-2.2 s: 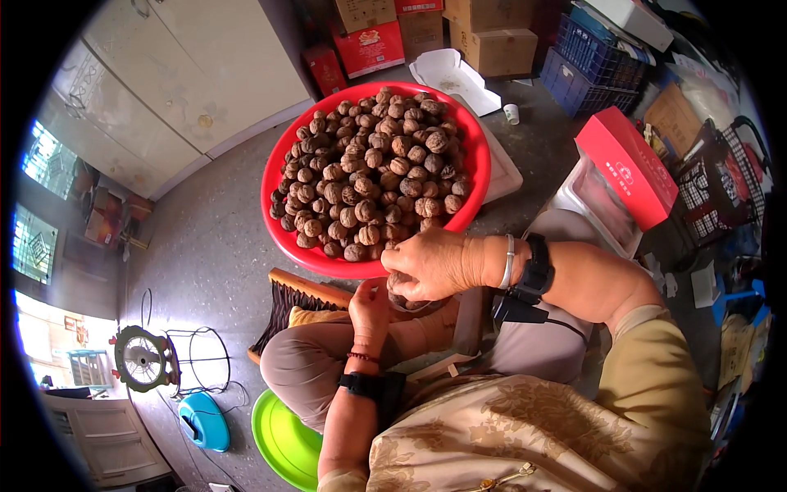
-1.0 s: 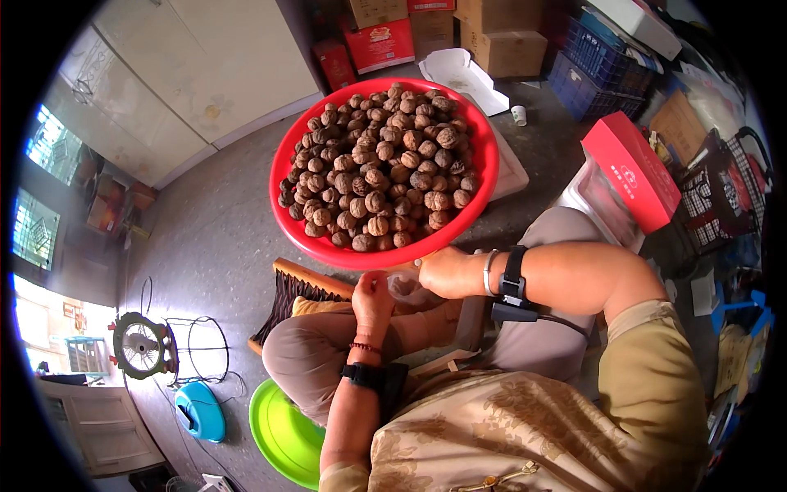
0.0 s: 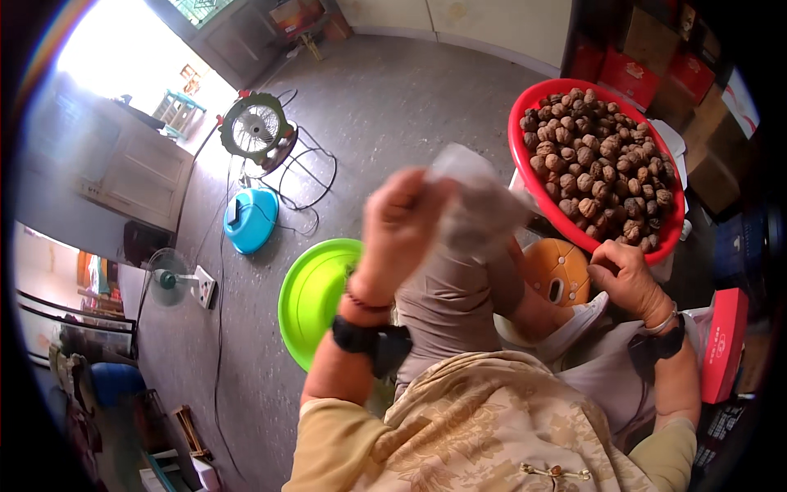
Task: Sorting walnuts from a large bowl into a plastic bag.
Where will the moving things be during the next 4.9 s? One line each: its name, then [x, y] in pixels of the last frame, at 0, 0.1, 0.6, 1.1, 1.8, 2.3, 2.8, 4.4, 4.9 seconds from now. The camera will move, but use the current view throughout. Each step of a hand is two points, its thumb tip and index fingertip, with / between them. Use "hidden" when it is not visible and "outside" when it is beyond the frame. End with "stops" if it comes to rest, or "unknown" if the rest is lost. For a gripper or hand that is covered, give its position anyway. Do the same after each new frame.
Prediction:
clear plastic bag of walnuts: [477, 207] [401, 197] [348, 318] [362, 348] [369, 346] hidden hidden hidden hidden
small clear plastic bag: hidden hidden hidden hidden hidden hidden hidden [700, 342] [693, 281]
left hand: [444, 186]/[448, 187] [365, 184]/[371, 184] [337, 310]/[334, 314] [355, 345]/[355, 344] [377, 361]/[375, 352] [396, 256]/[398, 245] [458, 191]/[471, 183] [517, 225]/[519, 228] [544, 264]/[542, 264]
right hand: [594, 269]/[599, 264] [594, 269]/[601, 265] [588, 266]/[594, 263] [591, 265]/[595, 262] [576, 263]/[579, 260] [618, 240]/[623, 240] [710, 336]/[709, 335] [690, 346]/[688, 346] [684, 282]/[680, 298]

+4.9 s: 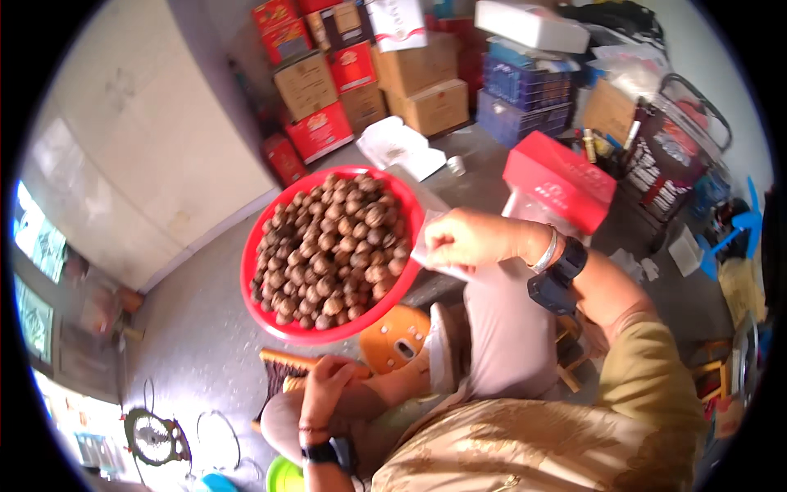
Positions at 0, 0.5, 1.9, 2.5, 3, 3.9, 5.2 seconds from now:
small clear plastic bag: [435, 246] [373, 382] [366, 357] stops
left hand: [352, 367]/[354, 366] [363, 368]/[368, 368] [340, 363]/[342, 354] [343, 357]/[347, 346] [342, 354]/[341, 346] [350, 353]/[350, 342] [354, 349]/[352, 339]
right hand: [425, 262]/[444, 268] [355, 361]/[362, 370] [380, 340]/[376, 335] [356, 284]/[353, 280] [355, 341]/[349, 329] [337, 292]/[326, 282] [378, 279]/[382, 270]

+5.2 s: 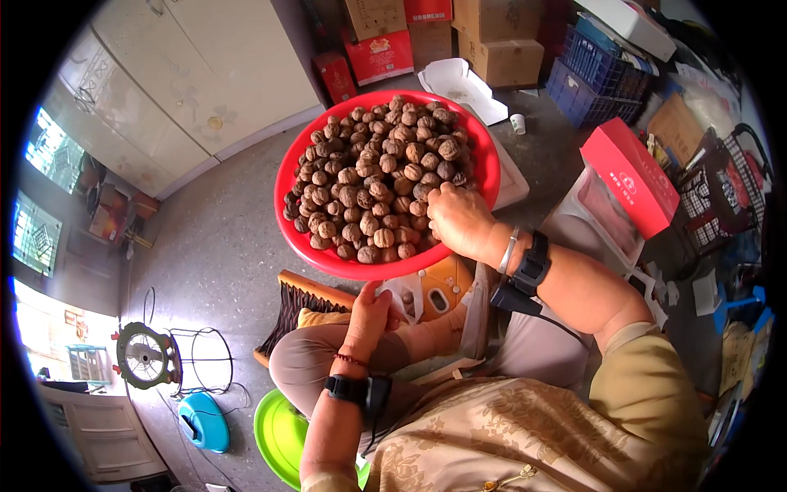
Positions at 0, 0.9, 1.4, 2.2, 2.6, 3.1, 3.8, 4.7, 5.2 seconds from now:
brown walnut: hidden hidden hidden [422, 214] [404, 287] hidden hidden hidden hidden
right hand: [435, 219]/[442, 211] [413, 297]/[414, 280] [430, 217]/[427, 205] [425, 225]/[415, 202] [420, 292]/[404, 276] [423, 226]/[416, 217] [412, 228]/[412, 216] [433, 224]/[428, 216] [440, 228]/[444, 223]

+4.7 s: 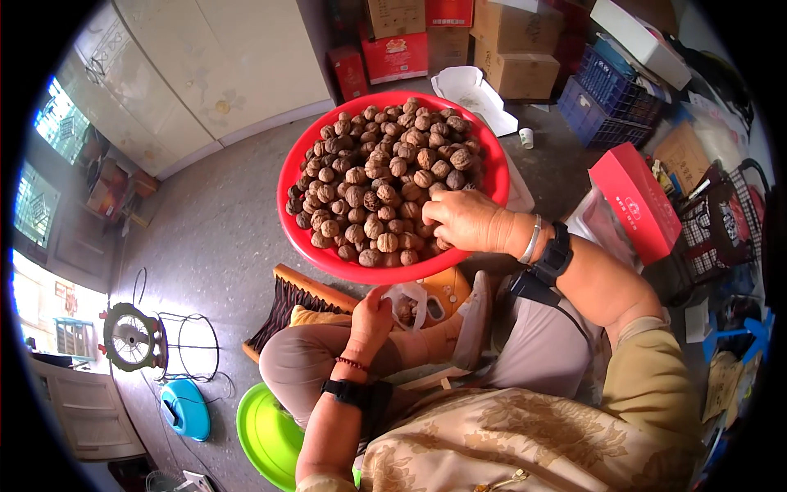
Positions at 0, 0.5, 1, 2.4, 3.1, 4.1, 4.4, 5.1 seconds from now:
brown walnut: hidden hidden hidden [452, 221] [418, 255] hidden hidden hidden
brown walnut: hidden hidden hidden hidden hidden hidden [409, 241] [403, 272]
right hand: [438, 232]/[434, 224] [445, 237]/[449, 232] [418, 273]/[417, 264] [461, 218]/[455, 210] [426, 258]/[424, 246] [416, 250]/[414, 235] [411, 248]/[413, 231] [412, 280]/[401, 266]

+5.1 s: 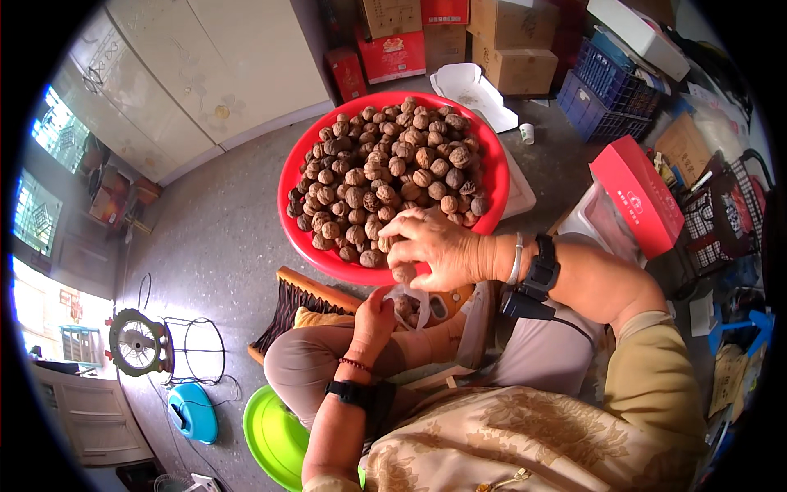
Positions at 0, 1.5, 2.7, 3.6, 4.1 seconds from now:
brown walnut: hidden hidden hidden [398, 217] [400, 282]
right hand: [413, 280]/[401, 267] [399, 248]/[391, 236] [406, 250]/[395, 237] [404, 220]/[397, 210] [407, 285]/[398, 274]

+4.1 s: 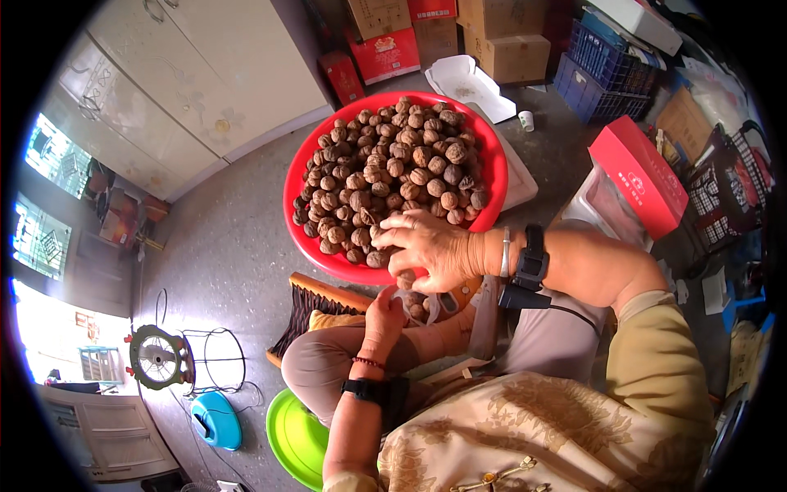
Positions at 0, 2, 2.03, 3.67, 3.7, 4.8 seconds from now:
right hand: [413, 282]/[403, 272] [412, 284]/[401, 271] [414, 288]/[403, 276] [413, 262]/[402, 256] [414, 267]/[402, 262] [425, 250]/[412, 249]

